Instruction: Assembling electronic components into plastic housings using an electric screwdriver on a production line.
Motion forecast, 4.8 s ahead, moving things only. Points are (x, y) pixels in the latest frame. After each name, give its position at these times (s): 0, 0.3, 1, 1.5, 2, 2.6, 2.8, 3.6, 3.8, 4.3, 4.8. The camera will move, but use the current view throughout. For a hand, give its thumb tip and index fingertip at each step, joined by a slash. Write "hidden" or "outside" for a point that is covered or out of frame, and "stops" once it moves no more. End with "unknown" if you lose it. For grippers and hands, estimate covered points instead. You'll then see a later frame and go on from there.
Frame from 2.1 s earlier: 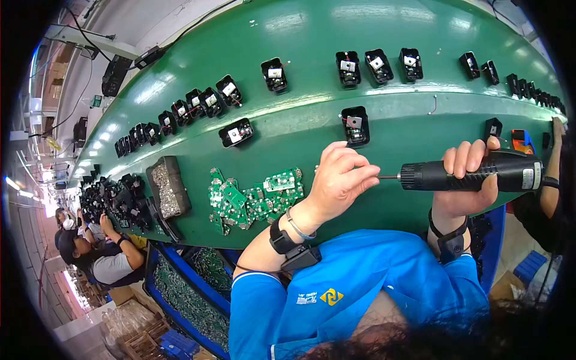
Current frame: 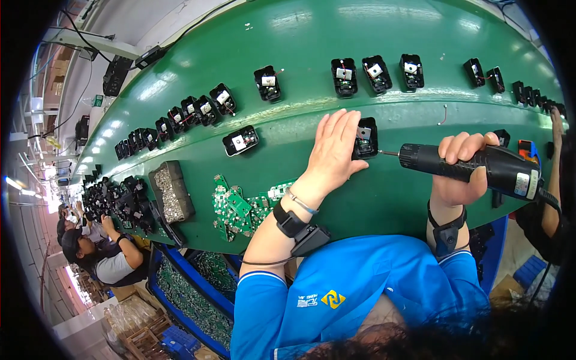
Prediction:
black electric screwdriver: (472, 166) (478, 160) (486, 170) (488, 176) (486, 184) (490, 180) (498, 175) (489, 163) (489, 164) (499, 156) (500, 166)
black plastic housing: (364, 138) (378, 151) (394, 161) (397, 163) (401, 166) (405, 167) (406, 168) (314, 70) stops
left hand: (360, 164)/(357, 113) (376, 174)/(372, 124) (389, 182)/(395, 133) (392, 183)/(402, 136) (395, 186)/(407, 139) (399, 185)/(414, 142) (399, 186)/(412, 140) (364, 171)/(369, 157) (367, 171)/(373, 165) (381, 161)/(385, 155) (389, 158)/(395, 158)
right hand: (483, 177)/(489, 132) (490, 173)/(495, 130) (495, 184)/(500, 140) (489, 200)/(498, 151) (478, 209)/(490, 168) (483, 209)/(491, 160) (494, 201)/(501, 146) (502, 170)/(499, 130) (498, 170)/(494, 130) (528, 170)/(523, 116) (521, 194)/(523, 132)

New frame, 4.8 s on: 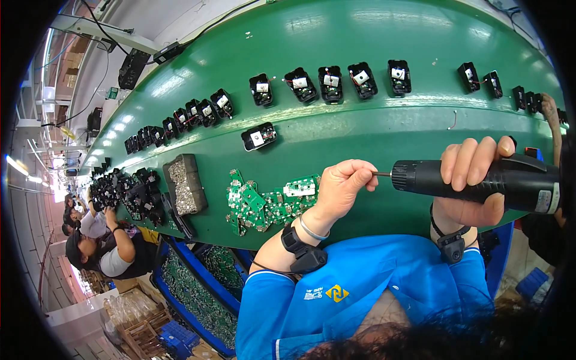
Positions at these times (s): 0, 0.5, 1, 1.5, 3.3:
black electric screwdriver: (477, 179) (493, 168) (498, 178) (488, 198) (491, 206)
black plastic housing: (330, 85) (332, 84) (376, 141) (410, 171) (424, 180)
left hand: (366, 172)/(373, 171) (333, 105)/(326, 61) (373, 165)/(368, 106) (403, 193)/(409, 147) (407, 197)/(426, 162)
right hand: (503, 212)/(508, 137) (512, 188)/(511, 132) (519, 204)/(525, 148) (489, 223)/(508, 171) (481, 232)/(511, 188)

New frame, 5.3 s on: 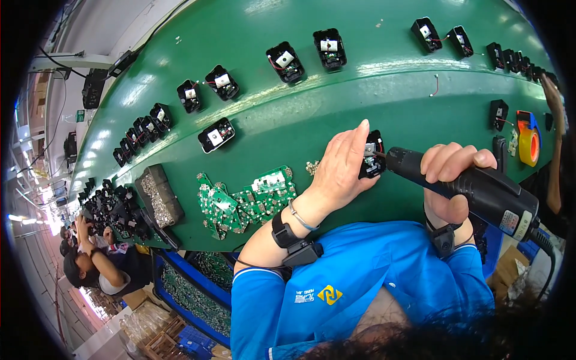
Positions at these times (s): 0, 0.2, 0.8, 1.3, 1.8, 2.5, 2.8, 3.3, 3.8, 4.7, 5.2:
black electric screwdriver: (465, 183) (465, 178) (461, 175) (457, 175) (460, 162) (458, 142) (467, 131) (514, 156) (506, 151) (483, 133) (458, 116)
black plastic housing: (372, 155) (374, 155) (377, 155) (375, 154) (378, 152) (378, 146) (381, 143) (375, 142) (352, 44) stops
left hand: (370, 173)/(367, 120) (371, 172)/(372, 123) (369, 174)/(380, 125) (368, 172)/(379, 120) (372, 167)/(381, 114) (372, 164)/(379, 101) (374, 163)/(378, 102) (373, 154)/(356, 96) (356, 63)/(347, 19) (339, 147)/(337, 143) (319, 144)/(335, 141)
right hand: (459, 216)/(480, 152) (458, 208)/(477, 145) (444, 202)/(468, 148) (435, 198)/(453, 156) (434, 185)/(447, 142) (430, 163)/(440, 119) (459, 140)/(461, 94) (540, 178)/(538, 127) (527, 161)/(520, 118) unknown

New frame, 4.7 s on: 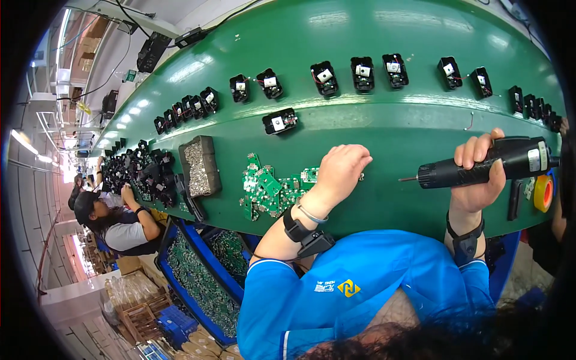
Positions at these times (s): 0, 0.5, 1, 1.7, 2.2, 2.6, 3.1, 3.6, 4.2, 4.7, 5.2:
black electric screwdriver: (489, 172) (462, 151) (455, 156) (490, 152) (505, 180) (498, 188) (495, 185) (495, 185) (493, 191) (496, 189) (517, 200)
black plastic housing: (325, 79) (325, 79) (325, 79) (324, 78) (408, 158) (419, 167) (421, 166) (423, 168) (424, 169) (426, 170) (320, 72)
left hand: (368, 163)/(367, 159) (350, 155)/(364, 156) (354, 152)/(367, 159) (324, 96)/(315, 58) (402, 180)/(407, 133) (410, 187)/(420, 144) (411, 190)/(420, 147) (411, 189)/(421, 150) (412, 192)/(423, 152) (415, 188)/(424, 150) (323, 89)/(306, 54)

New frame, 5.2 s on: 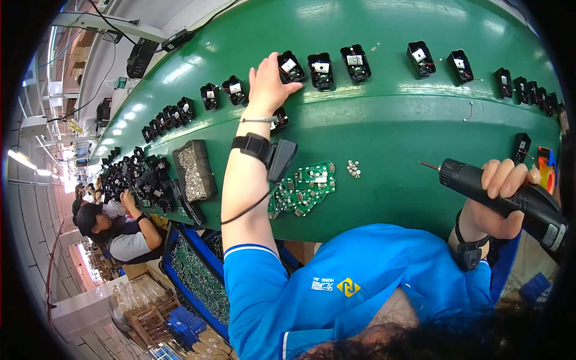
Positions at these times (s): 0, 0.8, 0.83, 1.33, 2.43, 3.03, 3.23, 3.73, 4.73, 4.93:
black electric screwdriver: (504, 196) (504, 189) (506, 189) (504, 193) (515, 176) (520, 194) (511, 191) (502, 182) (495, 191) (494, 193)
black plastic housing: (320, 71) (320, 71) (320, 71) (320, 71) (318, 72) (425, 163) (428, 165) stops
left hand: (297, 85)/(276, 51) (374, 166)/(372, 165) (377, 167)/(375, 166) (390, 174)/(389, 164) (319, 90)/(314, 45) (414, 183)/(426, 130) (418, 184)/(429, 132) (420, 188)/(433, 134) (419, 186)/(436, 133) (422, 184)/(440, 133)
right hand: (517, 227)/(533, 170) (515, 205)/(520, 152) (519, 205)/(524, 150) (522, 228)/(534, 151) (535, 188)/(533, 135) (529, 217)/(539, 165) (515, 211)/(527, 166) (506, 197)/(515, 154) (479, 208)/(493, 177) (474, 206)/(492, 173)

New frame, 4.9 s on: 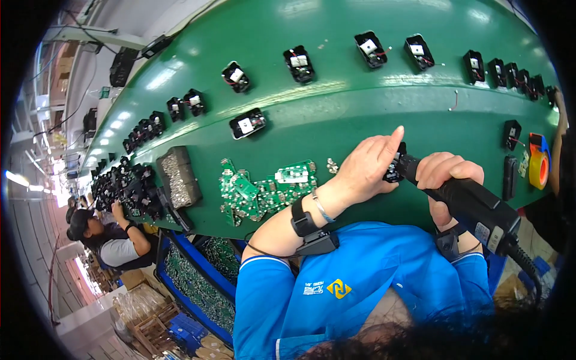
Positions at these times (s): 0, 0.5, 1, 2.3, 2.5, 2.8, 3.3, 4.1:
black electric screwdriver: (461, 196) (519, 189) (499, 186) (511, 188) (512, 190) (511, 180) (469, 58) (410, 19)
black plastic housing: (395, 163) (339, 60) (323, 57) stops
left hand: (391, 181)/(403, 129) (346, 82)/(327, 36) (339, 174)/(342, 162) (385, 167)/(392, 167) (391, 170)/(397, 171) (401, 161)/(403, 164) (368, 74)/(351, 37) (366, 73)/(350, 40)
right hand: (436, 211)/(458, 174) (530, 216)/(544, 165) (507, 198)/(512, 156) (529, 218)/(536, 146) (526, 219)/(536, 152) (524, 210)/(528, 145) (472, 65)/(470, 19) (403, 14)/outside

